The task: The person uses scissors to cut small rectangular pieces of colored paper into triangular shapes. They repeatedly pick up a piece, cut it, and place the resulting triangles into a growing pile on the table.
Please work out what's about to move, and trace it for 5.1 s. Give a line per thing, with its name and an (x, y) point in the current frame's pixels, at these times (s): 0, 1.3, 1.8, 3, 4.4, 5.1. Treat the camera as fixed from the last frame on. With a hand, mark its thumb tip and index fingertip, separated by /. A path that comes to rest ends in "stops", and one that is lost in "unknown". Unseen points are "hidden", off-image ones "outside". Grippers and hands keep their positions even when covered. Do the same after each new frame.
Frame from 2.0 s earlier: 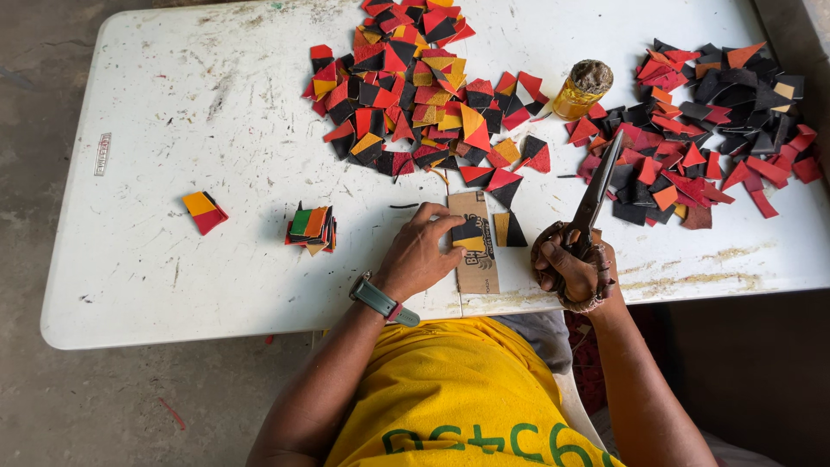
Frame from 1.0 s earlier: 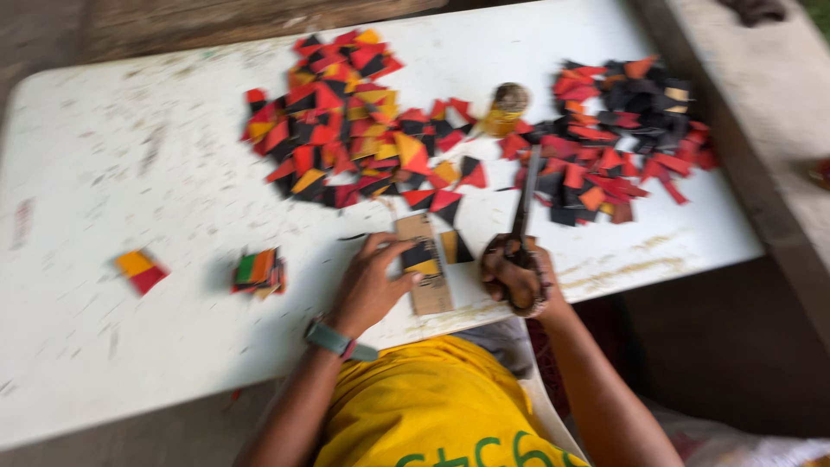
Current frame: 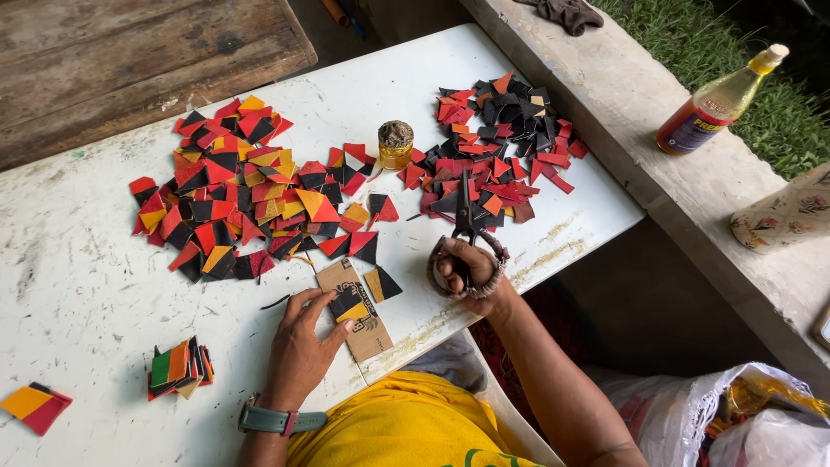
large scissors with wrapped handles: (464, 231) (516, 113) (487, 219) (474, 253) stops
right hand: (451, 237)/(450, 252) (509, 130)/(524, 124) (489, 232)/(496, 206) (486, 170)/(476, 162) (374, 281)/(367, 272) (387, 283)/(385, 274)

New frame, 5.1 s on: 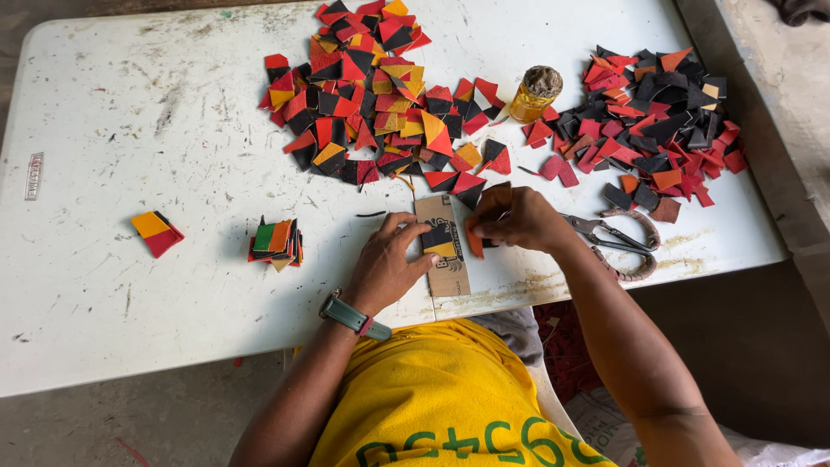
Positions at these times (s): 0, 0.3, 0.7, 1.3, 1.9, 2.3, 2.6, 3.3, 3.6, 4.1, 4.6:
large scissors with wrapped handles: (594, 231) (595, 236) (609, 237) (599, 234) (549, 238) (547, 236) (545, 236) (540, 232) (604, 223) (583, 222) (566, 222)
black and yellow piece: (438, 241) (441, 244) (462, 264) (497, 183) (560, 158) (560, 160) (558, 161) (541, 185) (363, 221) (258, 245) hidden
left hand: (436, 261)/(426, 228) (438, 255)/(422, 218) (451, 270)/(437, 251) (468, 191)/(456, 162) (539, 167)/(526, 141) (543, 167)/(532, 144) (541, 166)/(530, 143) (539, 188)/(527, 166) (381, 205)/(377, 189) (267, 231)/(247, 213) (339, 179)/(352, 167)
right hand: (477, 232)/(476, 223) (607, 266)/(619, 230) (645, 267)/(629, 239) (546, 258)/(549, 271) (514, 262)/(513, 239) (518, 251)/(519, 256) (518, 251)/(520, 259) (521, 241)/(522, 254) (581, 233)/(580, 242) (562, 228)/(567, 240) (551, 236)/(555, 233)

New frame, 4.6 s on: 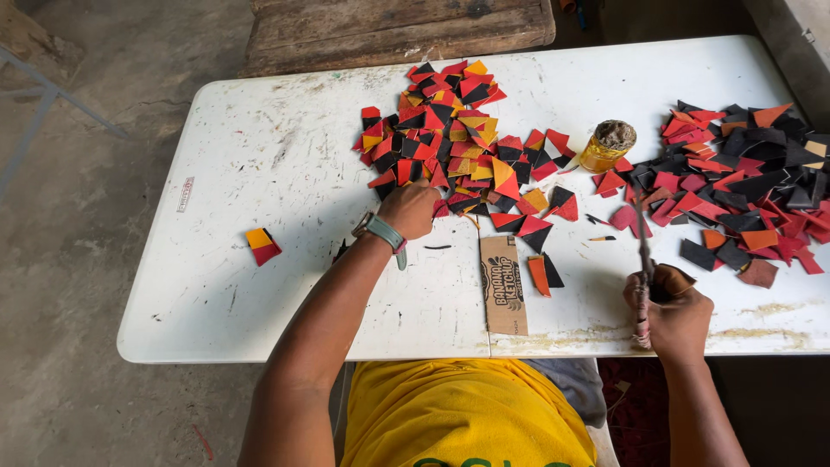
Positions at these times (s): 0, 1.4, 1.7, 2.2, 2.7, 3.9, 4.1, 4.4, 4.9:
large scissors with wrapped handles: (646, 272) (566, 228) (639, 263) (683, 264) (688, 266) (673, 268) (669, 267) (668, 266) (676, 264)
crimson and black rectangular piece: hidden (510, 217) (507, 234) (505, 277) stops
red and black pointed piece: hidden (523, 258) (605, 296) (604, 289) stops
left hand: (421, 213)/(433, 204) (509, 224)/(500, 218) (497, 236)/(495, 236) (503, 271)/(498, 266) (499, 268)/(497, 264) (497, 253)/(492, 251) (487, 259)/(484, 257) (494, 263)/(489, 257) (479, 259)/(464, 234)
right hand: (631, 287)/(637, 284) (523, 254)/(548, 244) (607, 286)/(624, 275) (644, 272)/(647, 279) (647, 274)/(651, 284) (641, 276)/(641, 283) (632, 278)/(635, 285) (631, 275)/(636, 286) (642, 273)/(641, 283)

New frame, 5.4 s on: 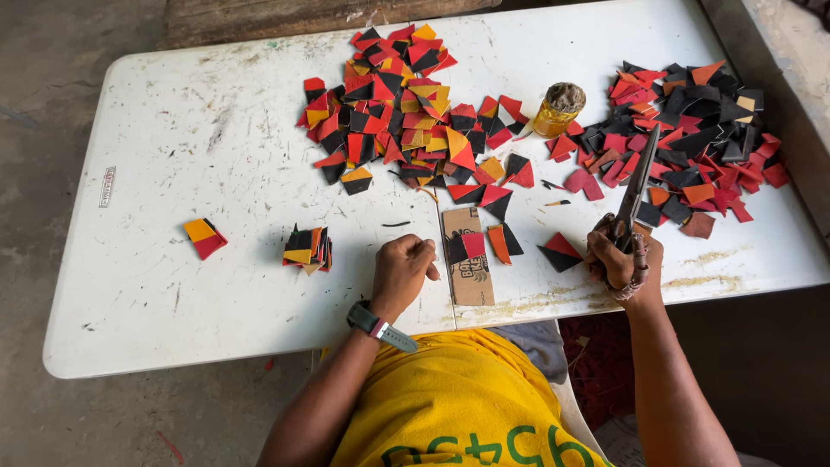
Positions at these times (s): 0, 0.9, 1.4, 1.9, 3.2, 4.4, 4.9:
crimson and black rectangular piece: (467, 246) (474, 249) (301, 243) (307, 237) (340, 245) (293, 213) (293, 213)
stack of multicolored pieces: (307, 248) (307, 248) (307, 248) (307, 248) (336, 245) (283, 199) (284, 200)
black and yellow piece: (355, 180) (355, 180) (355, 180) (355, 180) (355, 180) (355, 180) (375, 196)
left hand: (433, 244)/(432, 264) (466, 251)/(471, 239) (292, 241)/(286, 229) (296, 234)/(284, 220) (359, 253)/(334, 230) (302, 187)/(258, 151) (368, 180)/(367, 168)

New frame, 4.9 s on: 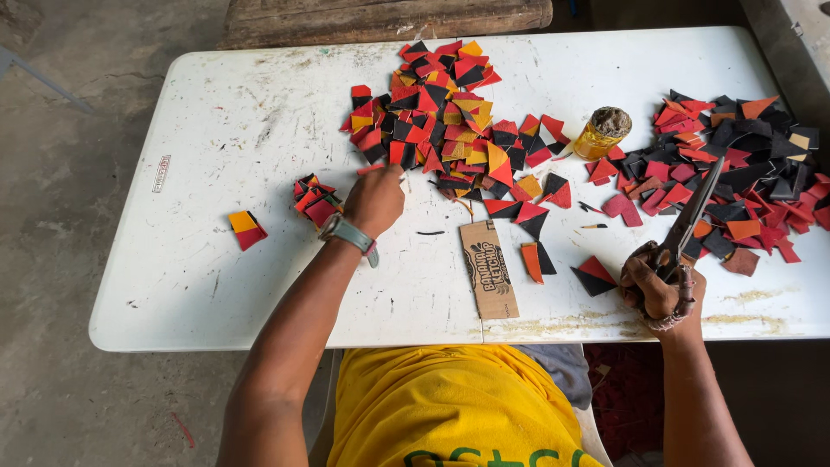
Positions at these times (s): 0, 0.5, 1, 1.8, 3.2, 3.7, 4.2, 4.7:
large scissors with wrapped handles: (670, 252) (531, 243) (495, 200) (605, 234) (618, 253) (614, 253) stops
black and yellow piece: (406, 201) (423, 218) (436, 201) (466, 254) (458, 234) (335, 211) (343, 217) (343, 217)
left hand: (400, 185)/(400, 173) (421, 216)/(421, 211) (440, 208)/(438, 189) (470, 258)/(476, 237) (449, 221)/(441, 219) (333, 203)/(331, 196) (439, 173)/(426, 152) (436, 184)/(435, 174)
right hand: (635, 259)/(634, 271) (511, 257)/(516, 257) (460, 220)/(478, 197) (561, 252)/(582, 239) (576, 263)/(588, 265) (577, 270)/(585, 275) (578, 268)/(588, 272) (573, 262)/(584, 267)

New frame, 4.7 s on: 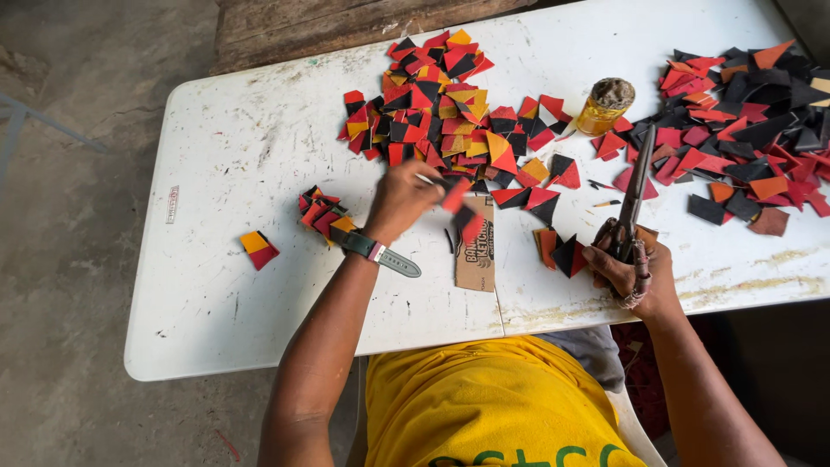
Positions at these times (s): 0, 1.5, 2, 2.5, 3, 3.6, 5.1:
large scissors with wrapped handles: (625, 231) (666, 247) (657, 254) (701, 268) (691, 269) (682, 258) (657, 237)
black piece with red band: (453, 193) (488, 267) (490, 266) (480, 255) stops
left hand: (439, 186)/(437, 176) (482, 256)/(483, 242) (486, 256)/(481, 245) (480, 240)/(471, 229) (472, 238)/(465, 223) (476, 241)/(468, 225) (474, 245)/(465, 233)
right hand: (589, 248)/(601, 252) (641, 260)/(648, 255) (639, 265)/(648, 266) (691, 292)/(720, 294) (675, 289)/(710, 289) (681, 287)/(716, 277) (497, 242)/(488, 219)

